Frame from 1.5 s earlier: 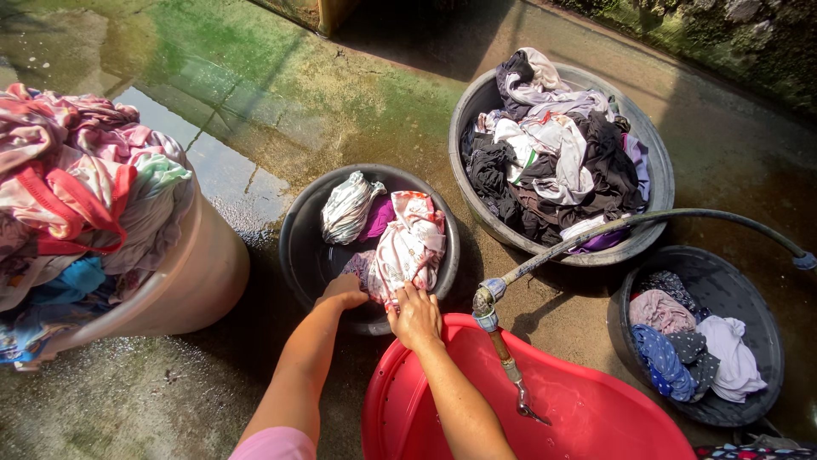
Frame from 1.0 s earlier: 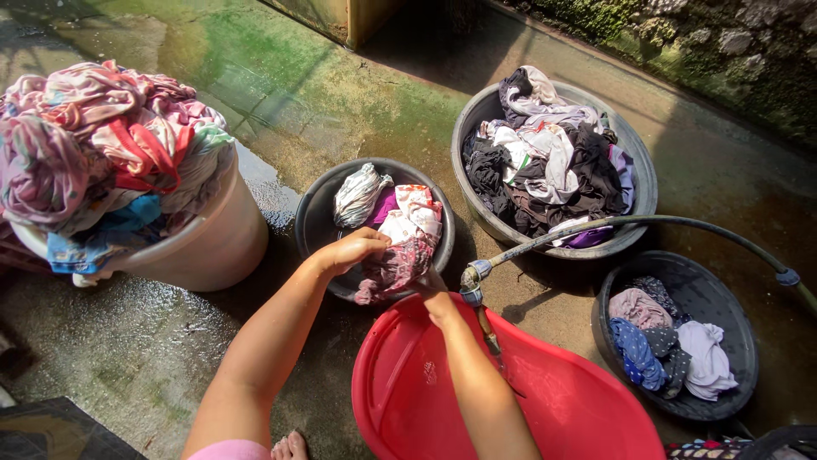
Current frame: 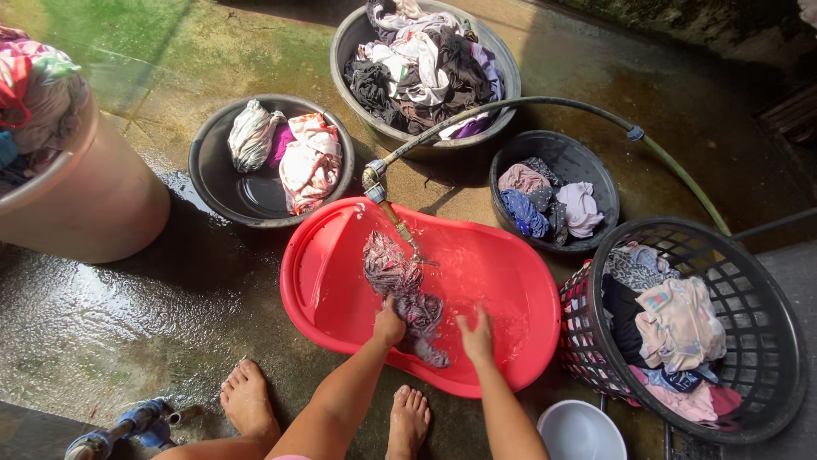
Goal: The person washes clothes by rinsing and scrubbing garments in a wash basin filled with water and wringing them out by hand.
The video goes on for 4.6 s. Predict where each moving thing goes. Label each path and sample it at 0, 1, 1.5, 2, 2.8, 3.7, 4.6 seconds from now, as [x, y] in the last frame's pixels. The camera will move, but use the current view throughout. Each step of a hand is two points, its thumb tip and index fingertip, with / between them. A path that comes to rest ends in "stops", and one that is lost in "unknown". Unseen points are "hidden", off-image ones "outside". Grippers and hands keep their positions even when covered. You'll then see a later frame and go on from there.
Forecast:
mauve patterned garment: [403, 294] [412, 293] [417, 304] [427, 319] [412, 297] [412, 301] [455, 312]
left hand: [403, 316]/[392, 289] [394, 336]/[388, 318] [407, 302]/[403, 275] [367, 278]/[362, 285] [352, 201]/[369, 223] [370, 284]/[369, 257] [392, 297]/[398, 298]
right hand: [456, 309]/[479, 294] [435, 316]/[458, 286] [461, 337]/[472, 320] [495, 301]/[505, 298] [520, 289]/[502, 288] [463, 322]/[467, 335] [396, 315]/[402, 300]

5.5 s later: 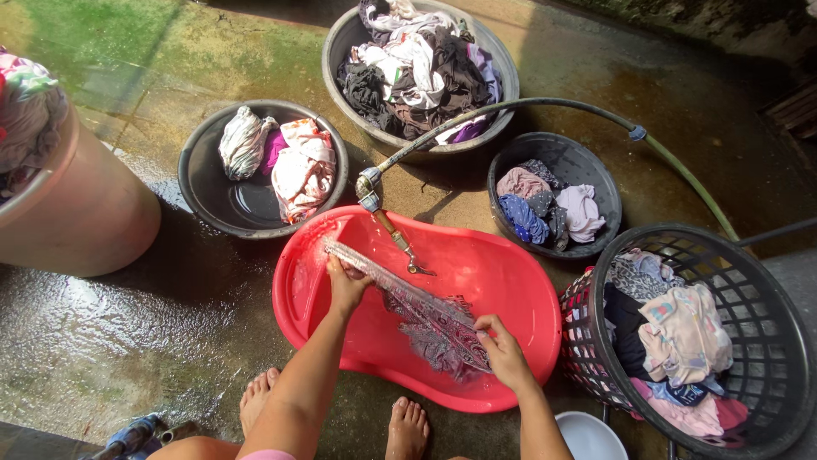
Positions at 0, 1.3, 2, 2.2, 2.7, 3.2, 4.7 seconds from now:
mauve patterned garment: [431, 322] [412, 310] [411, 311] [406, 324] [421, 327] [410, 307] [401, 308]
left hand: [377, 279]/[339, 245] [379, 311]/[363, 272] [314, 244]/[323, 239] [336, 271]/[334, 262] [375, 292]/[367, 300] [372, 313]/[379, 288] [387, 327]/[399, 302]
right hand: [482, 339]/[480, 329] [453, 325]/[449, 289] [495, 339]/[493, 313] [457, 331]/[492, 303] [428, 356]/[436, 321] [404, 341]/[405, 304] [431, 325]/[440, 292]

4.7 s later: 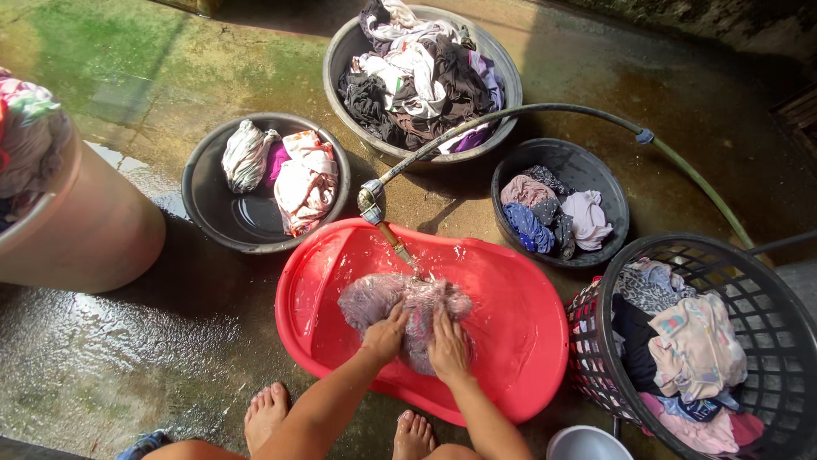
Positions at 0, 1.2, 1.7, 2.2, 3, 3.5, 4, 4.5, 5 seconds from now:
mauve patterned garment: [408, 313] [412, 327] [425, 331] [425, 330] [414, 327] [416, 327] [418, 318] [412, 313] [405, 318]
left hand: [394, 332]/[406, 307] [362, 306]/[370, 270] [360, 294]/[355, 276] [395, 312]/[390, 326] [371, 314]/[373, 309] [303, 266]/[306, 251] [382, 322]/[391, 287] [393, 339]/[396, 325] [382, 356]/[379, 349]
right hand: [438, 331]/[447, 298] [490, 332]/[486, 309] [506, 345]/[514, 313] [460, 340]/[461, 307] [454, 334]/[465, 300] [511, 356]/[498, 322] [468, 327]/[481, 296] [430, 334]/[431, 297] [434, 347]/[426, 318]

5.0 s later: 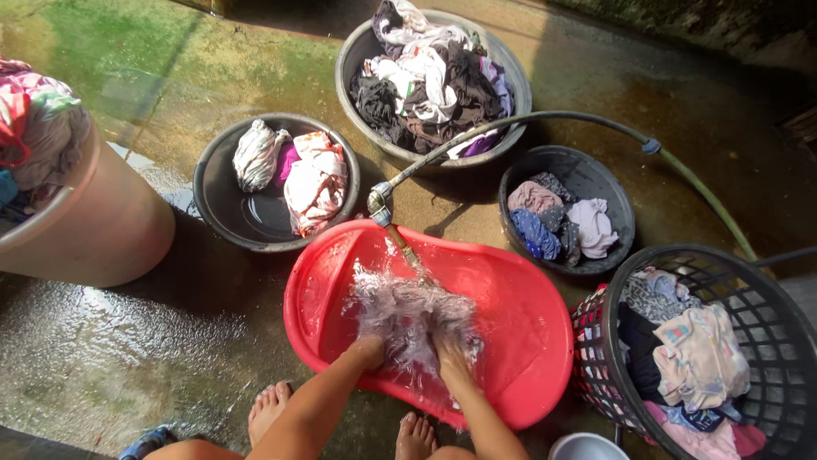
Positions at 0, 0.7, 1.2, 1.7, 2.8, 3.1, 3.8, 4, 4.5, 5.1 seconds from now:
mauve patterned garment: [411, 322] [424, 340] [418, 332] [423, 339] [451, 340] [446, 316] [447, 336] [453, 324] [445, 330] [430, 337]
left hand: [387, 359]/[384, 353] [375, 283]/[381, 280] [385, 337]/[387, 319] [394, 365]/[387, 349] [452, 339]/[449, 329] [424, 294]/[436, 295] [459, 325]/[449, 311] [435, 295]/[445, 294] [457, 292]/[455, 309] [448, 340]/[440, 333]
right hand: [440, 351]/[432, 322] [497, 360]/[497, 318] [463, 347]/[452, 311] [466, 348]/[465, 317] [448, 368]/[460, 336] [461, 328]/[467, 307] [479, 306]/[448, 302] [491, 297]/[477, 280] [376, 370]/[402, 366] [380, 368]/[385, 363]

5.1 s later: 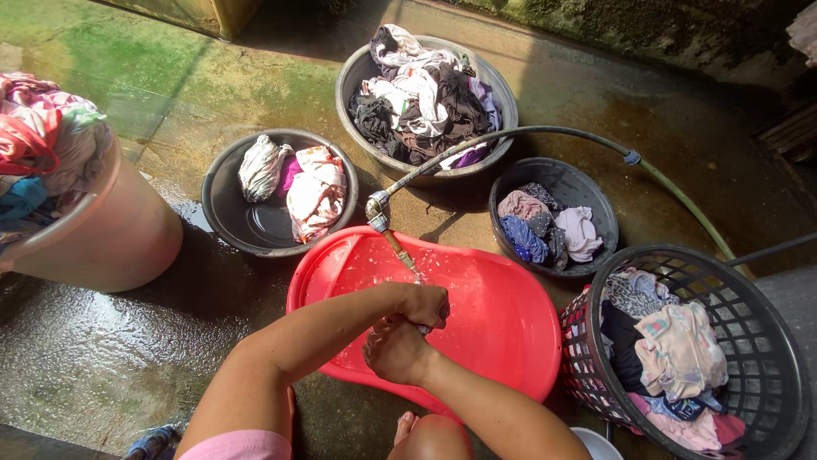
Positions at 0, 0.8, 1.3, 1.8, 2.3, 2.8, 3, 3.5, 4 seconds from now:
mauve patterned garment: [424, 325] [469, 298] [563, 222] stops
white garment with red and pink print: [317, 193] [317, 193] [317, 193] [317, 193] [317, 193] [319, 180] [324, 186] [296, 216] [286, 212]
left hand: [441, 329]/[433, 323] [448, 254]/[467, 292] [496, 233]/[495, 234] [409, 224]/[410, 223] [308, 228]/[305, 229] [336, 227]/[341, 195] [337, 227]/[346, 209] [296, 238]/[296, 226] [312, 211]/[311, 206]
right hand: [377, 355]/[382, 351] [500, 300]/[492, 296] [521, 244]/[524, 235] [404, 245]/[411, 223] [322, 242]/[324, 224] [339, 235]/[340, 215] [335, 238]/[338, 218] [330, 235]/[335, 220] [330, 234]/[335, 227]

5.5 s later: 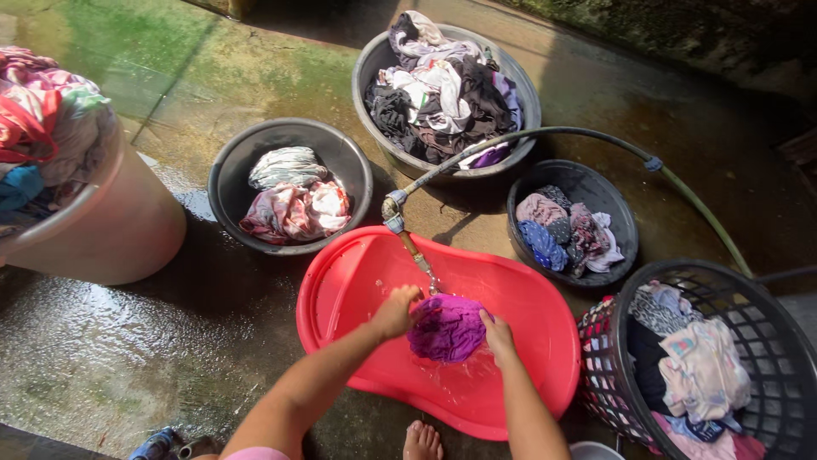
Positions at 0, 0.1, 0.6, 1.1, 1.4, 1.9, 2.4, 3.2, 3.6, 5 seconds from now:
bright purple garment: [447, 327] [459, 332] [425, 329] [440, 328] [448, 338] [435, 344] [469, 339] [492, 334] [460, 334] [434, 331]
left hand: [421, 313]/[421, 299] [438, 353]/[440, 325] [400, 315]/[382, 303] [412, 314]/[417, 319] [418, 337]/[406, 331] [377, 295]/[384, 298] [386, 268]/[386, 259] [464, 316]/[477, 322] [412, 270]/[409, 285] [404, 287]/[391, 288]
right hand: [476, 308]/[472, 307] [477, 318]/[488, 316] [438, 349]/[446, 329] [450, 361]/[444, 340] [462, 350]/[476, 329] [509, 341]/[497, 351] [583, 329]/[569, 330] [543, 338]/[567, 311] [531, 381]/[533, 365] [435, 344]/[443, 331]

